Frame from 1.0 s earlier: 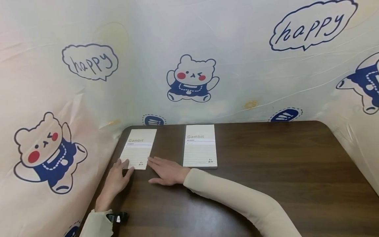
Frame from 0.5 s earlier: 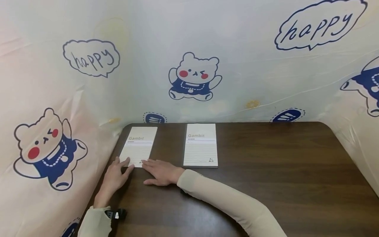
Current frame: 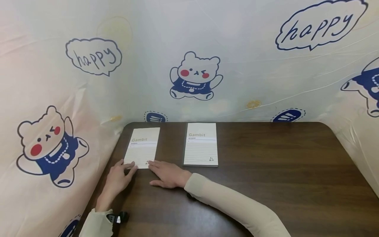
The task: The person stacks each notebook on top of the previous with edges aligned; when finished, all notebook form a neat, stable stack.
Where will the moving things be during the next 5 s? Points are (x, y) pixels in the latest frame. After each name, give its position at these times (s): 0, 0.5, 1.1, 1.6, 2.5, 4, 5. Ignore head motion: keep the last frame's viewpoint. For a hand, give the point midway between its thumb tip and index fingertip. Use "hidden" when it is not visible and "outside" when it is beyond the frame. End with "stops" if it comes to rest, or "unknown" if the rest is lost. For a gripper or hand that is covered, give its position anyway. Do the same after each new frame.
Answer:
white Gambit notebook: (142, 147) (148, 152) (149, 152) (147, 159) (153, 153) (200, 141) (201, 143)
left hand: (129, 166) (132, 171) (125, 164) (123, 172) (130, 166) (177, 150) (178, 153)
right hand: (143, 175) (151, 179) (156, 164) (156, 166) (162, 163) (210, 149) (211, 152)

